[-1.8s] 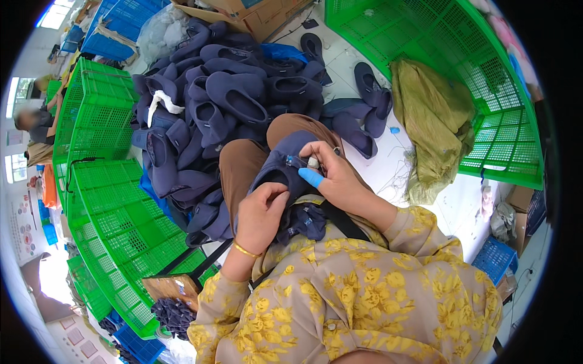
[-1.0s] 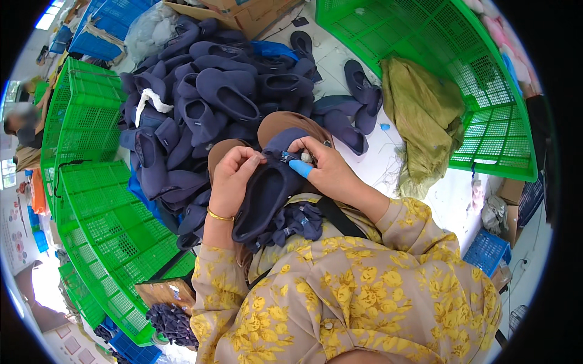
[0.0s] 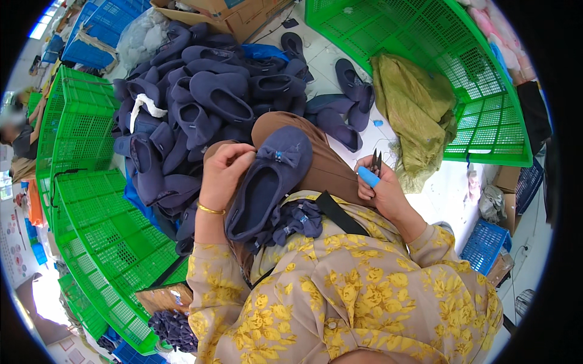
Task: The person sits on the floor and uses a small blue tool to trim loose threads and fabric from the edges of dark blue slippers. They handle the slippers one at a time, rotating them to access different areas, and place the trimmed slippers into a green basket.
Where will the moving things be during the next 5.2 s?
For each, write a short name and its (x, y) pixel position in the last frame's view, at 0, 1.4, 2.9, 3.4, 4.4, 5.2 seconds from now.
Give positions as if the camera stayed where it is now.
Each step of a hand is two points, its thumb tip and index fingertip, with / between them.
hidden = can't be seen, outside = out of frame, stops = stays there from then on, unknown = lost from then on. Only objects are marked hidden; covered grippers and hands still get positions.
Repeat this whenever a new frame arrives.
dark blue slipper with bow: (269, 180) (270, 180) (273, 174) (284, 171) (274, 172) (284, 170)
small thread snips: (375, 167) (395, 170) (391, 188) (442, 200) (311, 137) (356, 164)
left hand: (250, 154)/(252, 151) (220, 150)/(214, 147) (267, 155)/(259, 160) (278, 152)/(275, 154) (264, 146)/(264, 152) (287, 170)/(277, 156)
right hand: (360, 170)/(357, 169) (382, 170)/(379, 167) (378, 192)/(378, 193) (435, 196)/(438, 202) (286, 146)/(303, 156) (333, 179)/(344, 187)

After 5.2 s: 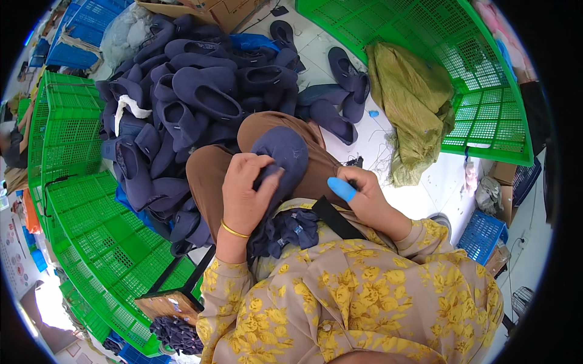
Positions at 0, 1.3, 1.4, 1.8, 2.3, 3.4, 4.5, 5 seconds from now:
dark blue slipper with bow: (276, 173) (272, 177) (273, 177) (273, 177) (272, 177) (270, 176) (269, 183) (271, 183)
small thread snips: (353, 167) (320, 155) (320, 155) (318, 156) (317, 157) (315, 159) (271, 165) (273, 158)
left hand: (279, 174)/(268, 160) (259, 164)/(261, 165) (259, 164)/(261, 164) (257, 162)/(262, 160) (258, 162)/(263, 160) (263, 161)/(267, 161) (266, 166)/(267, 164) (266, 166)/(269, 163)
right hand: (329, 183)/(341, 191) (301, 183)/(291, 179) (302, 184)/(292, 180) (304, 184)/(290, 179) (301, 182)/(284, 172) (288, 178)/(284, 168) (283, 163)/(274, 156) (276, 163)/(275, 152)

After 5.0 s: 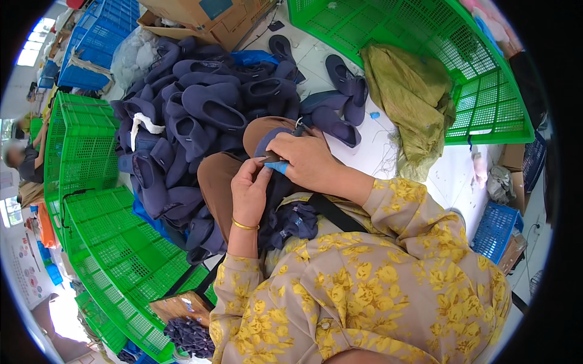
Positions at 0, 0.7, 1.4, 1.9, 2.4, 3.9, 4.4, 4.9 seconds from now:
dark blue slipper with bow: (275, 184) (277, 174) (280, 171) (276, 173) (272, 187) (282, 172) (276, 162) (273, 167)
small thread snips: (272, 158) hidden hidden hidden (278, 169) hidden (378, 197) (322, 183)
left hand: (268, 167)/(271, 164) (265, 159)/(266, 162) (274, 156)/(268, 164) (272, 176)/(273, 172) (266, 174)/(268, 171) (279, 159)/(274, 173) (282, 173)/(279, 178) (282, 184)/(278, 187)
right hand: (275, 162)/(273, 152) (429, 11)/(403, 5) unknown

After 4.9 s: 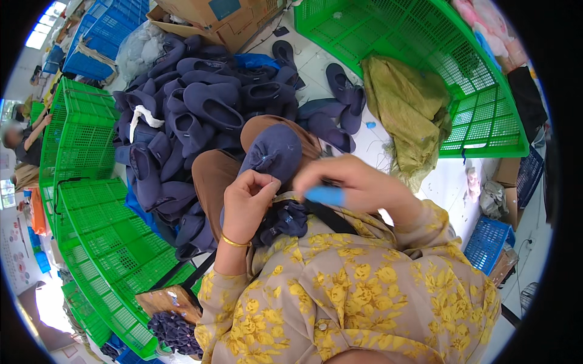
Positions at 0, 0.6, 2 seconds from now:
small thread snips: (313, 181) (281, 174) (433, 121)
left hand: (275, 182)/(270, 185) (265, 180)/(268, 180) (270, 165)/(271, 161)
right hand: (321, 204)/(308, 202) (290, 180)/(279, 177) (441, 103)/(440, 103)

